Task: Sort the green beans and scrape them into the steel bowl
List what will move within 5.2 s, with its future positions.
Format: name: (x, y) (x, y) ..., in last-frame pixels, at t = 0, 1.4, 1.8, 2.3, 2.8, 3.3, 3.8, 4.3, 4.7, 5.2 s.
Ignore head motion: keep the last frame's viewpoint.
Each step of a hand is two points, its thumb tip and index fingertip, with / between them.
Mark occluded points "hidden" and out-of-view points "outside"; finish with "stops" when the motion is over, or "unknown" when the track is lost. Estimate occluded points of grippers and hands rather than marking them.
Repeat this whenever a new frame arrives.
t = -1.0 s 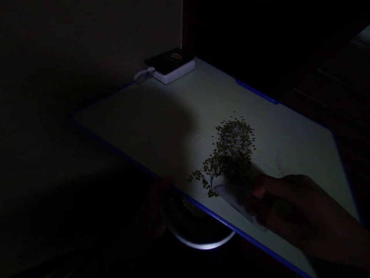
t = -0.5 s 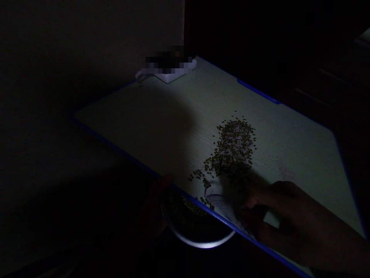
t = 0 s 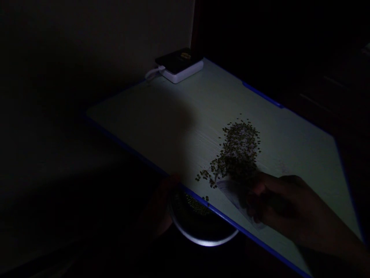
clear plastic scraper: (240, 201) (238, 203) (237, 199) (237, 199) (236, 198) (227, 200) (226, 200) (240, 203) (230, 219) (241, 205)
right hand: (253, 203)/(257, 210) (250, 205)/(254, 211) (250, 201)/(252, 205) (250, 200)/(250, 203) (249, 199)/(250, 204) (240, 206)/(237, 205) (247, 210)/(240, 204) (265, 217)/(260, 222) (261, 227)/(249, 229) (266, 220)/(262, 226)

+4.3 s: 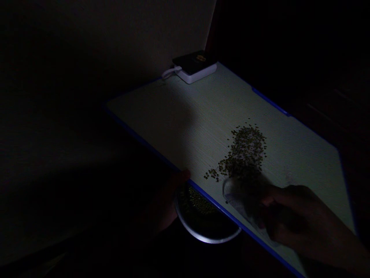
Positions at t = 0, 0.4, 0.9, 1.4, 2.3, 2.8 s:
clear plastic scraper: (245, 203) (236, 216) (246, 205) (232, 204) (240, 202) (241, 200)
right hand: (269, 218)/(264, 222) (265, 226)/(254, 227) (270, 221)/(266, 226) (250, 220)/(251, 226) (251, 204)/(255, 214) (252, 203)/(256, 212)

